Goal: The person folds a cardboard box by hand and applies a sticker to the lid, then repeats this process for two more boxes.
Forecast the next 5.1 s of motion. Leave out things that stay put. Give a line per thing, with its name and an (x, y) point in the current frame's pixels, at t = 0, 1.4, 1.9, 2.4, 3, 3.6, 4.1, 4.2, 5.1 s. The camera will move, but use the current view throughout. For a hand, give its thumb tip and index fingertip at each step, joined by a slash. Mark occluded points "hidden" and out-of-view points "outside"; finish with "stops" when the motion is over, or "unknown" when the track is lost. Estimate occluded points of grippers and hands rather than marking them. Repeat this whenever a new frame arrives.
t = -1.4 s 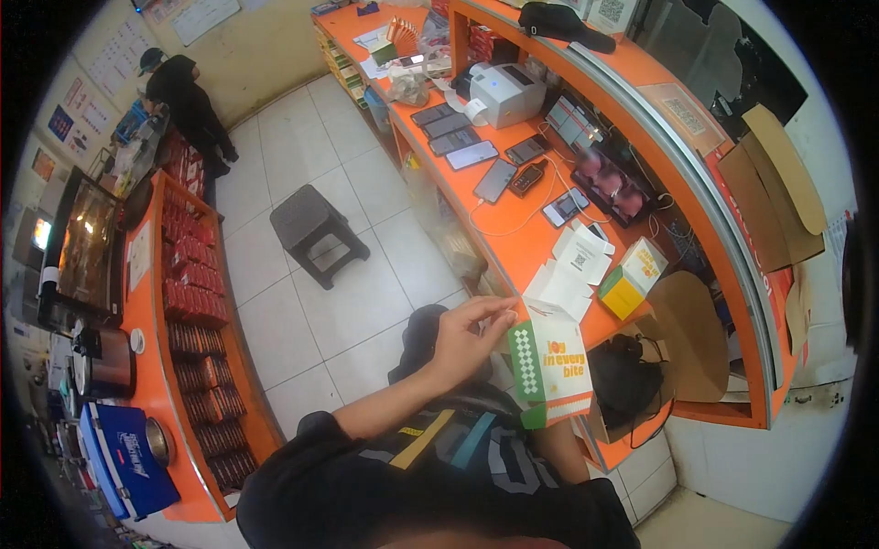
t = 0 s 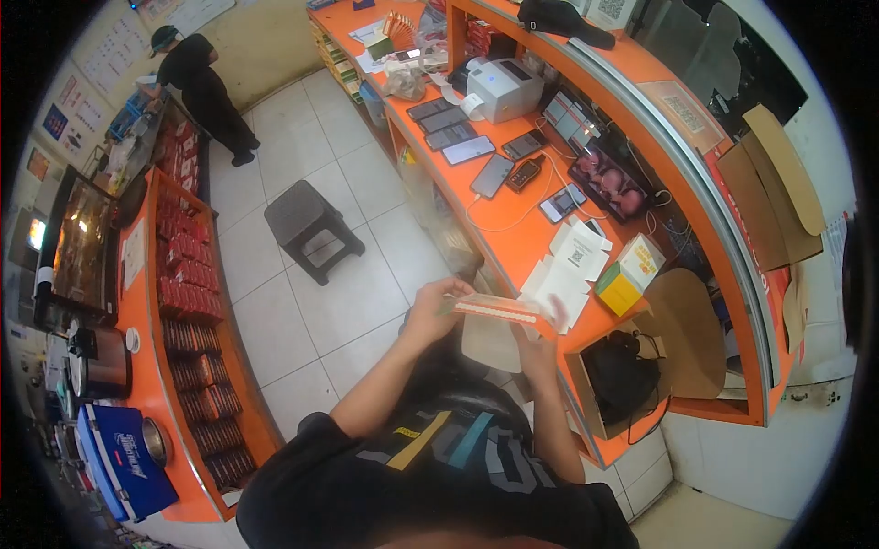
printed cardboard food box: (494, 327) (447, 326) (466, 346) (449, 319) (483, 326) (469, 339) (463, 333) (468, 330) (471, 322)
left hand: (470, 296)/(467, 296) (490, 333)/(490, 301) (493, 343)/(495, 310) (490, 342)/(497, 312) (470, 285)/(438, 240) (492, 304)/(484, 285) (474, 292)/(471, 282) (474, 293)/(471, 286) (493, 319)/(492, 309)
right hand: (523, 321)/(546, 302) (512, 320)/(508, 315) (520, 318)/(514, 314) (503, 320)/(510, 306) (496, 337)/(504, 317) (507, 307)/(505, 294) (498, 317)/(504, 304) (503, 318)/(507, 311) (508, 312)/(504, 310)

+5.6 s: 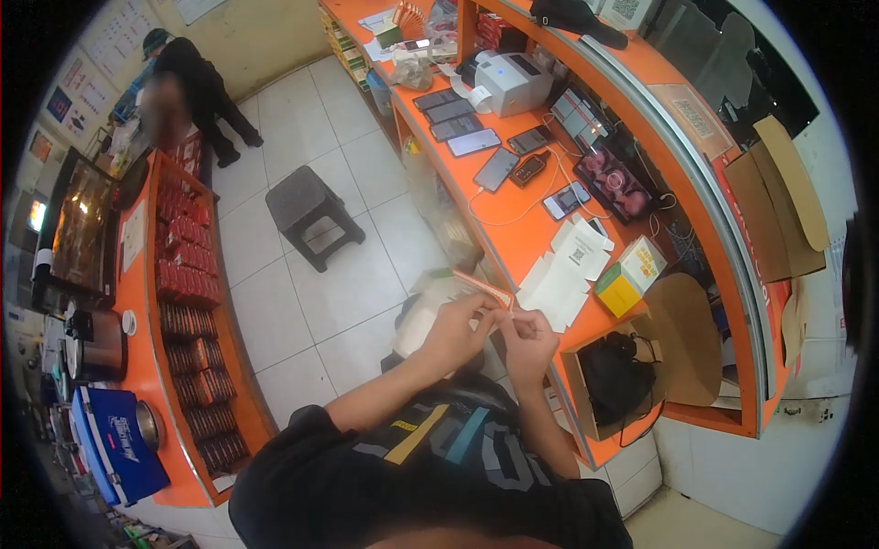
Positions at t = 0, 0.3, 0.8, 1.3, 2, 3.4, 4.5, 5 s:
printed cardboard food box: (446, 305) (476, 313) (488, 333) (490, 340) (515, 328) (488, 331) (486, 301) (506, 321)
left hand: (497, 314)/(498, 305) (500, 312)/(495, 294) (474, 288)/(468, 274) (494, 307)/(499, 291) (495, 313)/(497, 300) (480, 297)/(472, 251) (494, 304)/(485, 267) (495, 345)/(520, 284)
right hand: (502, 317)/(505, 312) (515, 310)/(521, 306) (539, 301)/(542, 299) (526, 301)/(520, 295) (499, 321)/(507, 302) (549, 318)/(565, 292) (503, 308)/(510, 292) (471, 349)/(500, 296)

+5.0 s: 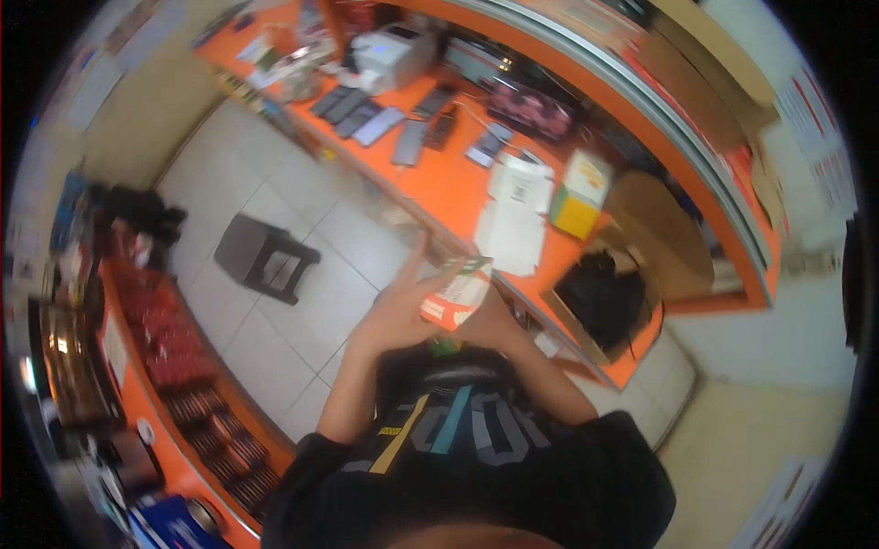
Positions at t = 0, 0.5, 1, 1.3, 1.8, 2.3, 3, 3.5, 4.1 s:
printed cardboard food box: (457, 292) (585, 200) (589, 176) (579, 202) (581, 197) stops
printed cardboard food box: (515, 213) (515, 213) (515, 213) (515, 213) (515, 213) (515, 213) (510, 227) (511, 219) (431, 243)
stack of folded food boxes: (581, 194) (581, 194) (588, 173) (577, 199) stops
left hand: (455, 321)/(455, 252) (449, 334)/(434, 269) (428, 326)/(415, 272) (425, 323)/(415, 269) (439, 319)/(434, 276) (443, 318)/(438, 283) (456, 320)/(454, 292) (468, 301)/(471, 273) (420, 284)/(365, 271)
right hand: (438, 331)/(444, 269) (560, 204)/(606, 202) (564, 180)/(598, 180) (556, 197)/(588, 192) (553, 195)/(583, 200) (500, 253)/(514, 221) (518, 251)/(520, 248) (527, 246)/(524, 233) (498, 277)/(494, 258)

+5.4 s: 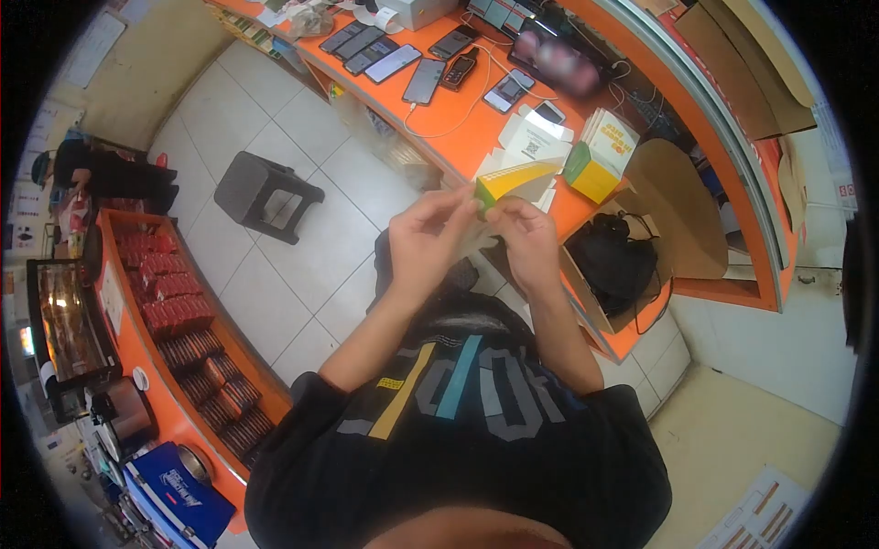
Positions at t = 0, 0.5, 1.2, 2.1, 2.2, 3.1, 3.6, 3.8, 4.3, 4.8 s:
printed cardboard food box: (508, 195) (518, 212) (478, 232) (433, 217) (433, 217) (416, 212) (459, 217) (448, 171) (491, 211) (484, 267)
left hand: (470, 209)/(469, 186) (472, 211)/(466, 187) (417, 183)/(401, 182) (476, 244)/(465, 216) (474, 243)/(463, 219) (455, 229)/(449, 214) (404, 225)/(399, 195) (418, 216)/(395, 187) (432, 213)/(437, 191) (448, 218)/(438, 196)
right hand: (487, 216)/(486, 207) (483, 215)/(484, 202) (515, 210)/(515, 188) (488, 240)/(490, 229) (487, 243)/(488, 232) (466, 230)/(474, 223) (471, 229)/(469, 220) (451, 262)/(450, 230) (468, 221)/(469, 218) (458, 238)/(461, 230)

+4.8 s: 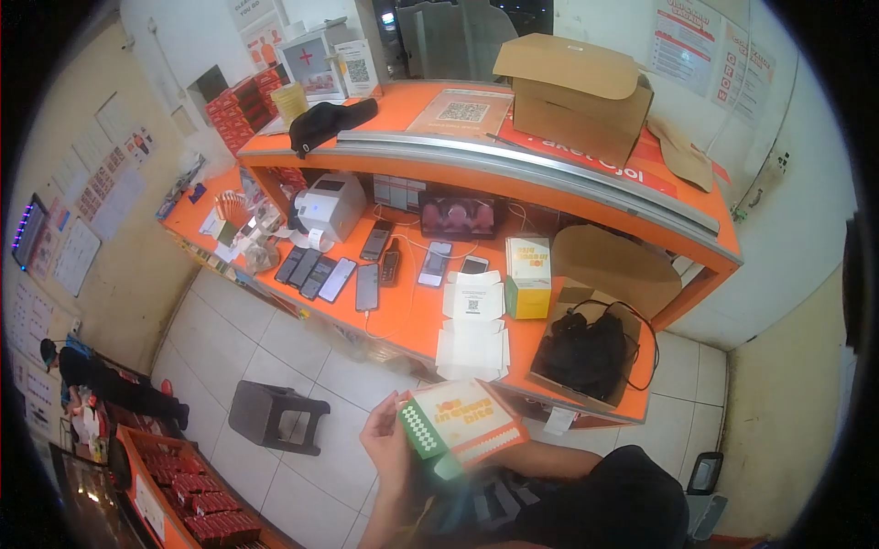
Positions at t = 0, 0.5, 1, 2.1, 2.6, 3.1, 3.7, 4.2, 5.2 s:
printed cardboard food box: (460, 425) (458, 427) (457, 415) (362, 398) (379, 441) (373, 426) (420, 407) (420, 426) (392, 408)
left hand: (408, 407)/(397, 393) (415, 409)/(398, 401) (414, 410)/(398, 393) (407, 392)/(385, 383) (413, 431)/(409, 415) (411, 421)/(398, 406) (421, 410)/(406, 404) (375, 394)/(376, 389) (424, 410)/(418, 406)
right hand: (425, 416)/(425, 409) (424, 426)/(422, 417) (420, 427)/(418, 416) (423, 415)/(411, 402) (421, 400)/(424, 402) (421, 412)/(423, 403) (436, 411)/(429, 377) (439, 384)/(439, 357) (433, 407)/(434, 404)

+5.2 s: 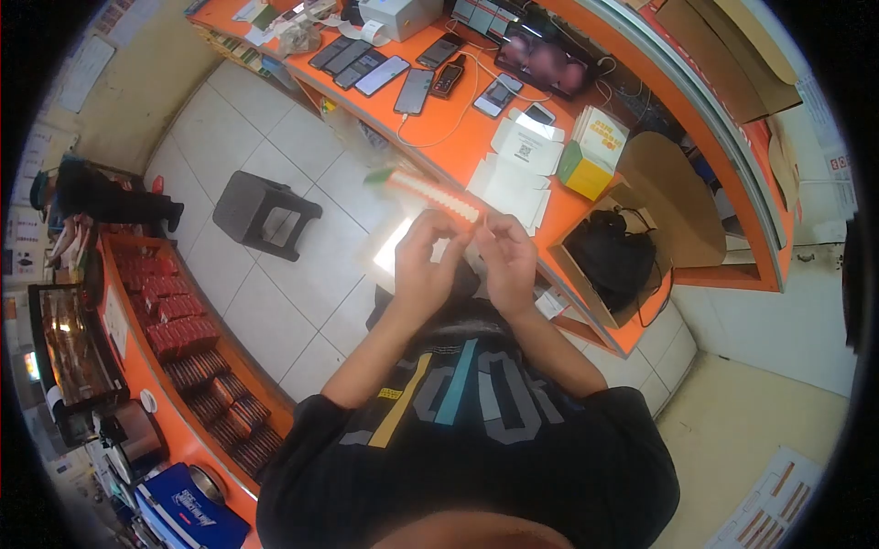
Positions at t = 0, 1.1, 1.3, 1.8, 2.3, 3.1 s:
printed cardboard food box: (426, 220) (407, 235) (413, 237) (448, 244) (466, 241) (499, 232)
left hand: (463, 236)/(458, 227) (447, 226)/(443, 220) (449, 223)/(445, 213) (409, 203)/(401, 195) (443, 212)/(442, 200) (457, 224)/(447, 208)
right hand: (477, 235)/(479, 233) (455, 234)/(460, 223) (459, 223)/(470, 214) (502, 198)/(509, 188) (472, 214)/(474, 205) (467, 233)/(468, 219)

